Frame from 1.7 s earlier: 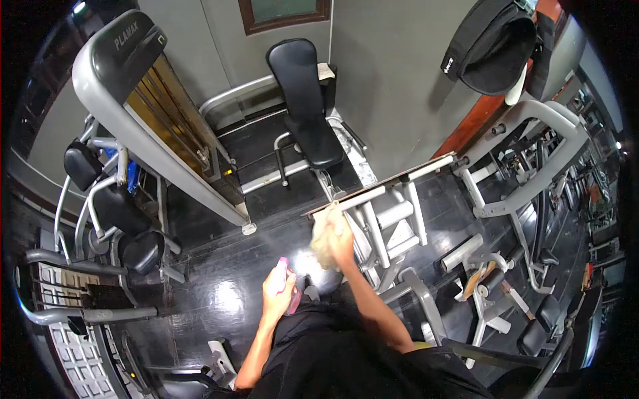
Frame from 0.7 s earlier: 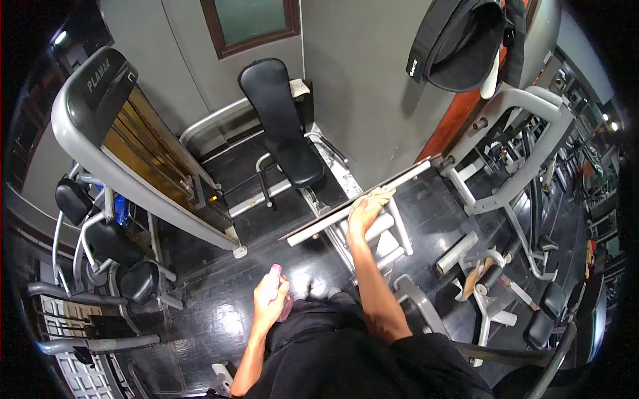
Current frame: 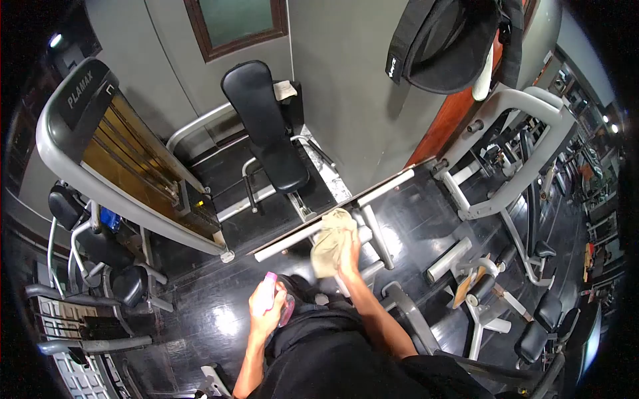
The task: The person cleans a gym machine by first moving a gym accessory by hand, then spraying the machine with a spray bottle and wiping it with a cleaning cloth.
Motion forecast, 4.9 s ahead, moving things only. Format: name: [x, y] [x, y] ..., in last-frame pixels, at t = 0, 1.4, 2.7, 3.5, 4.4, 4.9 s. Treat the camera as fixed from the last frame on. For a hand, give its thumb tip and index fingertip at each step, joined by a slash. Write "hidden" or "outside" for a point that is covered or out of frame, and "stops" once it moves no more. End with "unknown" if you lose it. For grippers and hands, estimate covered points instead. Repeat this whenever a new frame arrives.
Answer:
pink spray bottle: [273, 293] [255, 315] [256, 312] [256, 317] [260, 309] [275, 300]
beige cleaning cloth: [330, 242] [276, 253] [301, 243] [292, 252] [316, 240] [316, 237]
left hand: [283, 292]/[280, 290] [262, 308]/[260, 307] [264, 307]/[261, 306] [264, 310]/[262, 309] [269, 304]/[267, 303] [288, 301]/[287, 300]
right hand: [343, 229]/[341, 220] [288, 259]/[285, 247] [304, 243]/[312, 229] [285, 252]/[295, 244] [314, 233]/[322, 230] [311, 234]/[321, 226]

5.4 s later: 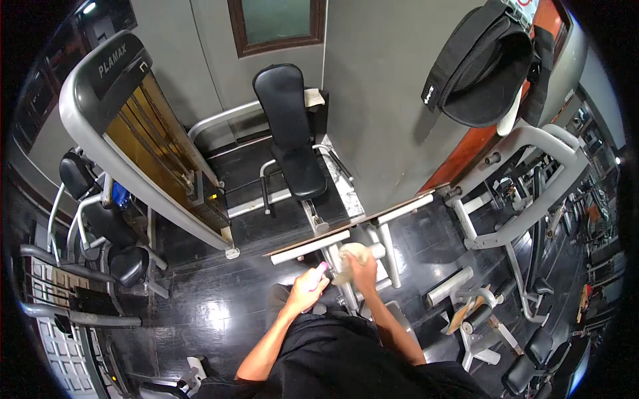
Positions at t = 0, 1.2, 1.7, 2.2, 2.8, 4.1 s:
pink spray bottle: [315, 277] [323, 293] [314, 293] [314, 293] [313, 296] [293, 297]
beige cleaning cloth: [351, 257] [364, 244] [378, 246] [374, 258] [350, 274] [341, 257]
left hand: [327, 281]/[324, 279] [334, 295]/[328, 294] [327, 294]/[321, 294] [327, 296]/[321, 295] [325, 298]/[320, 297] [306, 298]/[302, 298]
right hand: [349, 255]/[355, 250] [357, 244]/[362, 236] [372, 255]/[378, 250] [376, 264]/[382, 259] [354, 277]/[359, 268] [347, 265]/[349, 254]

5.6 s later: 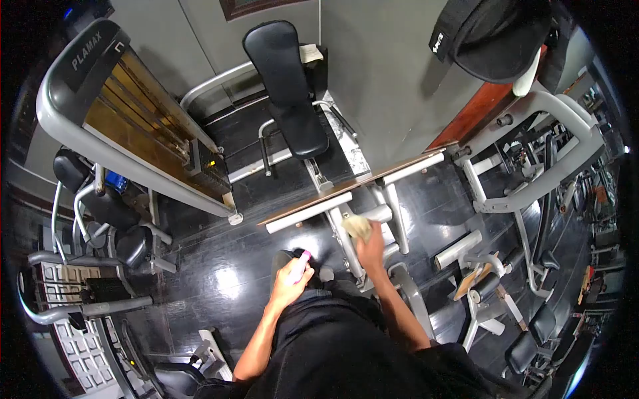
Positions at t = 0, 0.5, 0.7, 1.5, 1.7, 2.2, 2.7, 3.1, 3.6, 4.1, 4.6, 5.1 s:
pink spray bottle: [300, 268] [298, 272] [299, 271] [307, 271] [312, 272] [321, 269] [320, 267] [323, 265] [332, 265] [327, 264] [320, 264] [316, 255]
beige cleaning cloth: [356, 227] [359, 259] [358, 253] [395, 248] [362, 260] [371, 252] [381, 209] [392, 200] [398, 243] [393, 210] [402, 234] [388, 186]
left hand: [312, 269]/[308, 269] [313, 273]/[308, 272] [312, 272]/[308, 271] [320, 275]/[316, 274] [325, 275]/[321, 273] [334, 274]/[329, 271] [332, 271]/[329, 268] [335, 269]/[331, 266] [344, 268]/[340, 266] [338, 270]/[335, 266] [332, 266]/[329, 264] [328, 259]/[325, 257]
right hand: [359, 238]/[364, 223] [362, 274]/[357, 263] [365, 259]/[366, 245] [391, 259]/[399, 250] [368, 264]/[371, 252] [382, 247]/[385, 236] [383, 215]/[389, 207] [398, 191]/[409, 188] [406, 240]/[414, 239] [396, 217]/[406, 210] [407, 233]/[413, 229] [389, 177]/[398, 179]

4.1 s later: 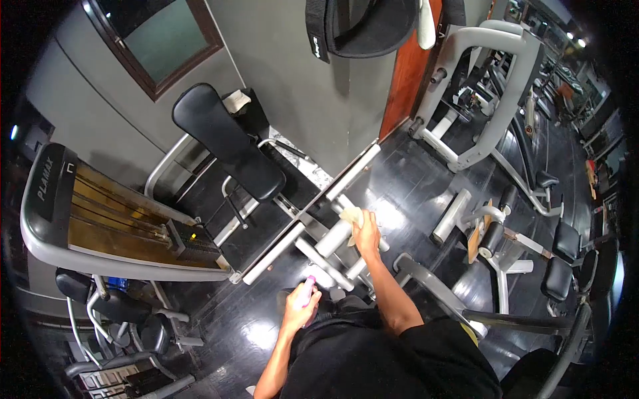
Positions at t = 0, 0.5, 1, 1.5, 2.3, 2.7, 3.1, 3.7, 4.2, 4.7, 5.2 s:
pink spray bottle: [307, 293] [300, 295] [292, 289] [282, 285] [315, 273] [320, 276] [313, 283] [303, 292] [264, 320] [259, 327] [287, 321]
beige cleaning cloth: [352, 218] [372, 236] [334, 200] [376, 168] [377, 179] [336, 210] [368, 169] [319, 221] [312, 234] [331, 270] [359, 256]
left hand: [318, 294]/[315, 292] [311, 293]/[308, 292] [303, 289]/[301, 288] [293, 288]/[290, 286] [328, 271]/[325, 269] [331, 274]/[327, 271] [325, 280]/[321, 276] [313, 289]/[309, 287] [274, 317]/[272, 315] [270, 328]/[268, 326] [298, 326]/[296, 324]
right hand: [358, 223]/[365, 213] [376, 233]/[381, 227] [331, 192]/[342, 189] [386, 153]/[398, 162] [378, 162]/[384, 160] [337, 207]/[341, 201] [368, 170]/[382, 168] [315, 227]/[321, 216] [314, 237]/[324, 228] [338, 278]/[344, 269] [365, 259]/[370, 244]

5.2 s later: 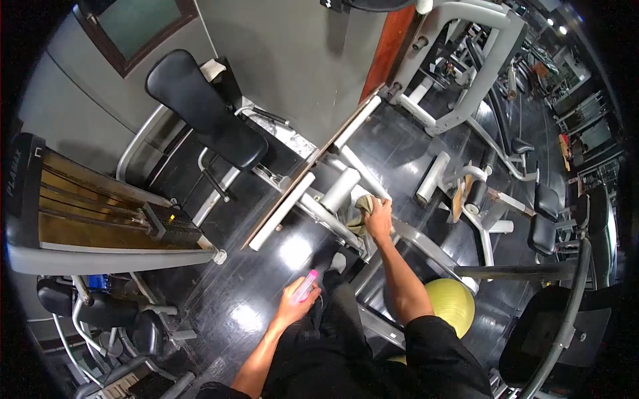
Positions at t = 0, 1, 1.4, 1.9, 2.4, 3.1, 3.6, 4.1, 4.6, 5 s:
pink spray bottle: [305, 287] [318, 285] [338, 283] [351, 273] [362, 269] [367, 267] [347, 291] stops
beige cleaning cloth: [362, 210] [375, 266] [397, 298] [397, 290] [417, 271] [407, 259] [371, 245] [375, 237] [367, 228] [377, 227]
left hand: [318, 291]/[315, 288] [329, 290]/[327, 285] [347, 288]/[344, 285] [361, 274]/[356, 274] [371, 268]/[366, 269] [373, 268]/[368, 270] [355, 291]/[353, 290] stops
right hand: [369, 213]/[373, 197] [380, 263]/[384, 256] [407, 294]/[409, 289] [405, 291]/[408, 286] [423, 271]/[424, 266] [415, 257]/[414, 252] [375, 242]/[379, 238] [373, 240]/[382, 233] [367, 240]/[375, 229] [375, 235]/[379, 230]

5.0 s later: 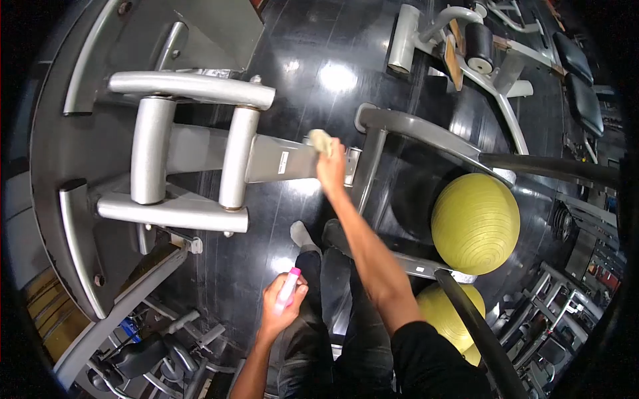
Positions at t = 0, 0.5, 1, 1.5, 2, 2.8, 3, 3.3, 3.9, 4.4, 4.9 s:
pink spray bottle: [288, 288] [284, 299] [279, 311] [232, 339] [186, 330] [175, 325] [169, 333] [162, 335] [148, 334] [151, 291] [195, 192]
beige cleaning cloth: [321, 143] [340, 166] [310, 175] [208, 203] [211, 134] [171, 79] [181, 77] [191, 73] [210, 77] [200, 94] [197, 98]
left hand: [305, 287]/[299, 284] [303, 292]/[297, 289] [298, 306]/[292, 304] [251, 334]/[243, 331] [200, 329]/[194, 326] [185, 324]/[183, 322] [181, 333]/[179, 330] [174, 336]/[171, 333] [159, 338]/[157, 332] [156, 274]/[157, 271] [185, 153]/[193, 157]
right hand: [323, 158]/[327, 146] [342, 171]/[349, 159] [311, 183]/[315, 166] [228, 197]/[212, 179] [207, 146]/[211, 129] [191, 117]/[172, 85] [203, 111]/[184, 85] [208, 93]/[195, 64] [222, 88]/[215, 58] [197, 110]/[210, 65] [197, 104]/[201, 71]

